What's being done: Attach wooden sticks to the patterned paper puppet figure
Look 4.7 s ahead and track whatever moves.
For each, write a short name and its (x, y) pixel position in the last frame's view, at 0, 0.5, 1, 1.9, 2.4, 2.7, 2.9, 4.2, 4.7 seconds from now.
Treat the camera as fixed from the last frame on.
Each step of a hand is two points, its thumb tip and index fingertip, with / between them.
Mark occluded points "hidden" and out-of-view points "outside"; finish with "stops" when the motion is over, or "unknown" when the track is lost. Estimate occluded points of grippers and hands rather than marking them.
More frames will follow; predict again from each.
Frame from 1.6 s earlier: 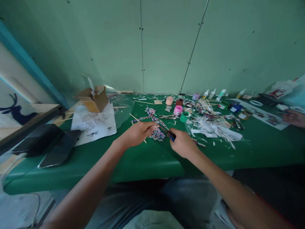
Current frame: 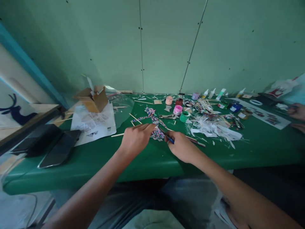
blue-handled pliers: (167, 137) (173, 135) (162, 139) (153, 139) (154, 135) stops
thin wooden stick: (131, 132) (137, 135) (128, 123) (124, 123) (128, 124) stops
left hand: (152, 129)/(153, 129) (153, 130)/(155, 128) (140, 115)/(143, 112) (132, 112)/(134, 109) (138, 115)/(140, 112) (138, 116)/(139, 112) (138, 116)/(140, 112) stops
right hand: (170, 142)/(166, 142) (171, 139)/(167, 129) (161, 142)/(162, 133) (151, 125)/(154, 122) (200, 115)/(198, 116) (198, 117)/(197, 117) (200, 116)/(199, 114) (193, 117)/(192, 117) (200, 109)/(200, 109)

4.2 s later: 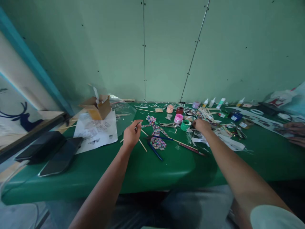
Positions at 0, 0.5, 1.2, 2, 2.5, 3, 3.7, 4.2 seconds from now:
thin wooden stick: (130, 134) (131, 134) (133, 134) (145, 132) (144, 131) stops
left hand: (140, 125)/(142, 121) (141, 125)/(143, 122) (145, 126)/(146, 123) (153, 133)/(154, 130) (151, 130)/(151, 130) (150, 128)/(150, 128) stops
right hand: (194, 126)/(193, 126) (201, 118)/(200, 118) (198, 113)/(196, 112) (153, 131)/(158, 128) (168, 122)/(170, 121) (153, 129)/(151, 129) stops

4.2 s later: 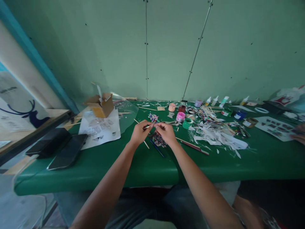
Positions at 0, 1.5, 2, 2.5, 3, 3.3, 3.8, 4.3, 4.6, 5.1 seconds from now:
thin wooden stick: (147, 127) (148, 126) (148, 128) (151, 130) (152, 132) (147, 127) stops
left hand: (153, 125)/(154, 126) (153, 126)/(152, 127) (154, 127)/(154, 128) (154, 129)/(155, 131) (152, 132)/(156, 133) (151, 125)/(153, 127) stops
right hand: (155, 126)/(153, 127) (155, 127)/(154, 128) (155, 129)/(156, 129) (156, 132)/(158, 132) (156, 133)/(158, 134) (156, 129)/(155, 128) (155, 126)/(155, 127) (156, 127)/(156, 128) (156, 127)/(155, 129) (155, 127)/(153, 127)

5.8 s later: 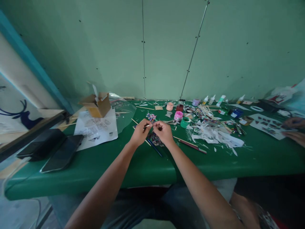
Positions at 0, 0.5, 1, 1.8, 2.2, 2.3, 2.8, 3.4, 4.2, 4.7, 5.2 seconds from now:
thin wooden stick: (147, 127) (147, 126) (147, 124) (147, 130) (144, 127) (145, 127) (147, 137) (150, 141) (150, 136) (150, 140) (150, 141)
left hand: (151, 125)/(151, 127) (151, 125)/(151, 128) (153, 120)/(151, 126) (150, 116)/(150, 123) (155, 125)/(153, 129) (155, 126)/(153, 131) (153, 126)/(152, 134) (151, 125)/(153, 130) (159, 135)/(158, 138) (155, 137)/(156, 141) (156, 136)/(158, 142)
right hand: (153, 126)/(153, 128) (153, 127)/(154, 129) (152, 123)/(154, 126) (151, 120)/(152, 124) (156, 129)/(158, 131) (156, 130)/(158, 132) (154, 133)/(156, 135) (154, 133)/(153, 133) (162, 136)/(161, 141) (159, 139)/(159, 144) (158, 140)/(158, 146)

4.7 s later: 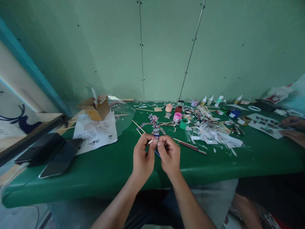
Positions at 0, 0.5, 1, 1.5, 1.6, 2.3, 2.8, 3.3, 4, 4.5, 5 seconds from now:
thin wooden stick: (150, 142) (150, 144) (149, 143) (150, 148) (151, 150) (154, 154) (147, 158) (159, 177) (159, 165) (152, 155) (157, 160)
left hand: (155, 140)/(156, 144) (156, 139)/(158, 144) (156, 139)/(156, 148) (150, 148)/(154, 151) (151, 150)/(154, 151) (158, 153)/(160, 153) (159, 155)/(162, 154) (158, 147)/(160, 146) (158, 149)/(162, 145) (150, 158)/(153, 158) (152, 163)/(157, 162)
right hand: (159, 141)/(159, 147) (158, 143)/(158, 148) (159, 142)/(158, 146) (161, 147)/(161, 151) (161, 148)/(161, 153) (162, 148)/(161, 154) (164, 147)/(163, 152) (167, 135)/(166, 138) (168, 162)/(166, 163) (171, 147)/(170, 154) (167, 152)/(164, 159)

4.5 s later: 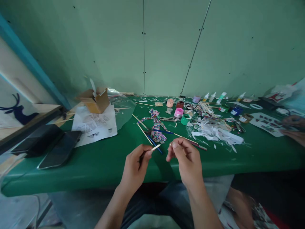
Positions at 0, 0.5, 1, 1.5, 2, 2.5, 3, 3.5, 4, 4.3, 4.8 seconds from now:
blue-handled pliers: (153, 137) (153, 137) (153, 137) (153, 137) (153, 127) (123, 128) stops
thin wooden stick: (153, 149) (158, 154) (161, 152) hidden hidden hidden hidden hidden hidden hidden hidden
patterned paper puppet figure: (156, 126) (156, 126) (156, 126) (156, 126) (156, 126) (156, 126) (158, 126) (159, 126) (159, 123) (159, 123) (162, 122)
left hand: (151, 152)/(154, 152) (154, 157)/(158, 156) (158, 155)/(163, 153) (163, 153)/(164, 150) (159, 139)/(164, 137) (136, 137)/(139, 136) (158, 141)/(157, 129) (160, 141)/(162, 132) (155, 127)/(156, 124) (156, 124)/(156, 122) (162, 123)/(162, 121)
right hand: (174, 142)/(172, 148) (170, 147)/(166, 153) (172, 141)/(169, 147) (188, 111)/(187, 114) (182, 114)/(181, 114) (166, 122)/(165, 122) (164, 125)/(163, 127) (163, 126)/(162, 127) (167, 119)/(165, 121) stops

